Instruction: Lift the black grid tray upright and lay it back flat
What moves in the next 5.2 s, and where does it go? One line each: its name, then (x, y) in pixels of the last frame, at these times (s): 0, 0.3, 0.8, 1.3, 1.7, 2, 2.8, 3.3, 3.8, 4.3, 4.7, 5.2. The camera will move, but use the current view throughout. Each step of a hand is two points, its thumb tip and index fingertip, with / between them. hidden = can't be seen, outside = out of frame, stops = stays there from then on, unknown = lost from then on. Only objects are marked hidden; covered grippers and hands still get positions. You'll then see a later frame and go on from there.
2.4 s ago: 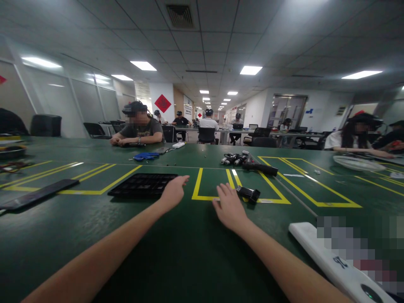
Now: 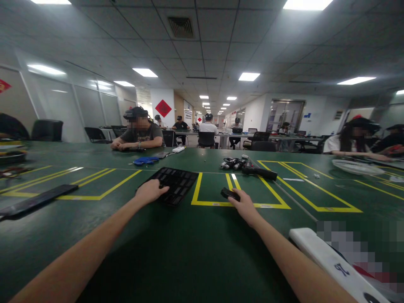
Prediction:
black grid tray: (169, 185) (207, 196) (212, 207) (212, 208) (212, 208) (212, 208) (211, 208) (211, 208) (211, 208) (211, 208) (211, 209) (203, 193)
small black clamp: (231, 195) (221, 201) hidden hidden hidden hidden hidden hidden hidden hidden hidden (220, 204)
left hand: (168, 188)/(160, 191) (203, 197)/(200, 197) (204, 210)/(203, 204) (197, 194)/(194, 199) (201, 203)/(199, 203) (199, 206)/(198, 207) (202, 202)/(200, 204) (201, 204)/(198, 209) (202, 202)/(195, 212) (195, 198)/(194, 200) (201, 213)/(200, 198) (192, 196)/(189, 188)
right hand: (230, 198)/(231, 190) (215, 205)/(213, 193) (215, 213)/(207, 208) (215, 212)/(205, 211) (213, 210)/(203, 208) (214, 212)/(203, 209) (212, 212)/(203, 209) (213, 212)/(203, 207) (213, 212)/(203, 207) (211, 212)/(202, 202) (213, 212)/(203, 204) (214, 207)/(209, 196)

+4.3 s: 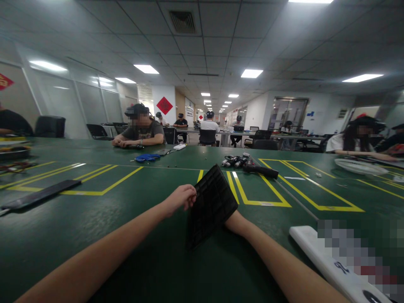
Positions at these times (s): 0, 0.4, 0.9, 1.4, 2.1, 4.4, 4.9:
black grid tray: (212, 205) (212, 206) (204, 190) (136, 186) (139, 187) (155, 178) (200, 221)
small black clamp: hidden hidden (221, 201) (245, 194) (249, 197) (236, 192) hidden
left hand: (196, 195)/(195, 196) (202, 210)/(201, 195) (193, 193)/(190, 185) (144, 185)/(130, 189) (182, 191)/(184, 187) (154, 182)/(147, 188) (192, 220)/(189, 212)
right hand: (212, 209)/(203, 199) (213, 208)/(204, 201) (215, 204)/(210, 193) (244, 196)/(246, 190) (209, 212)/(210, 203) (234, 196)/(235, 187) (205, 224)/(199, 210)

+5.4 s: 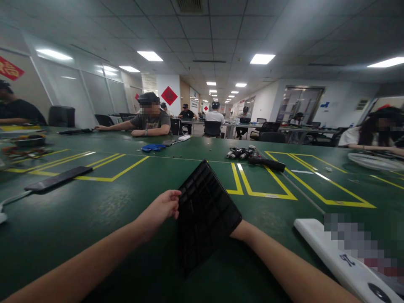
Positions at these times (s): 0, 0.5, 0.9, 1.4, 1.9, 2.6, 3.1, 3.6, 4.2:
black grid tray: (207, 214) (207, 213) (207, 214) (208, 214) (208, 213) (207, 214) (137, 172) (115, 184) (114, 183)
small black clamp: hidden hidden hidden hidden hidden hidden (242, 181) (248, 187) (252, 188)
left hand: (184, 203)/(184, 195) (188, 208)/(188, 207) (184, 214)/(191, 212) (191, 207)/(188, 210) (188, 210)/(190, 209) (192, 218)/(189, 206) (139, 175)/(127, 182) (128, 178)/(130, 178) (165, 192)/(170, 187)

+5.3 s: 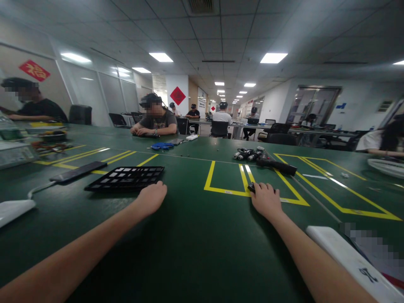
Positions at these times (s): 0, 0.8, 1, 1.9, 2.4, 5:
black grid tray: (128, 178) (126, 179) (126, 178) (211, 210) stops
left hand: (161, 193)/(165, 196) (139, 178)/(125, 184) (137, 179)/(125, 183) (200, 211)/(198, 201) (170, 194)/(170, 181) (198, 200)/(193, 208)
right hand: (252, 192)/(254, 186) (256, 191)/(260, 183) (254, 192)/(257, 184) (211, 215)/(207, 200) (210, 216)/(207, 198) unknown

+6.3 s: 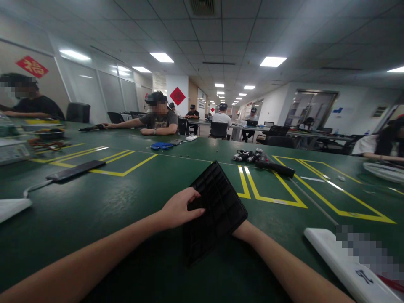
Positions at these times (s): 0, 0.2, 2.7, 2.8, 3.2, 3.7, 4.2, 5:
black grid tray: (215, 210) (191, 180) (137, 179) (137, 179) (137, 179) (137, 180) (158, 176) (219, 209)
small black clamp: hidden (230, 188) (258, 190) (258, 190) (257, 189) (256, 190) (250, 188) hidden
left hand: (204, 211)/(200, 201) (182, 182)/(175, 180) unknown
right hand: (211, 214)/(208, 197) (229, 194)/(227, 184) (260, 188)/(263, 186) (260, 189)/(263, 188) (256, 189)/(260, 188) (255, 190)/(260, 189) (247, 191)/(249, 185) (216, 214)/(212, 199)

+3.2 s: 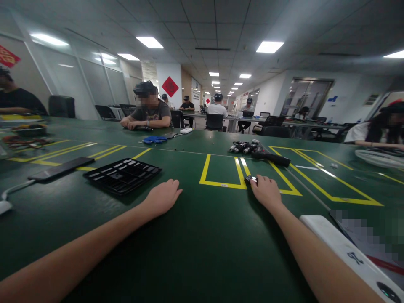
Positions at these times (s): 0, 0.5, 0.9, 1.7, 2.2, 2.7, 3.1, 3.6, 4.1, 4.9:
black grid tray: (123, 175) (125, 176) (148, 172) (213, 203) stops
left hand: (181, 192)/(178, 192) (127, 163)/(120, 170) (146, 176)/(137, 181) (188, 193)/(188, 189) (184, 183)/(179, 196) (194, 194)/(189, 198) (196, 194)/(194, 197) (194, 201)/(195, 205) (195, 199)/(194, 201) (197, 208)/(197, 195)
right hand: (252, 180)/(256, 179) (251, 181)/(255, 180) (243, 183)/(245, 176) (210, 209)/(205, 193) (210, 210)/(207, 189) (209, 205)/(203, 192) (211, 211)/(207, 192) stops

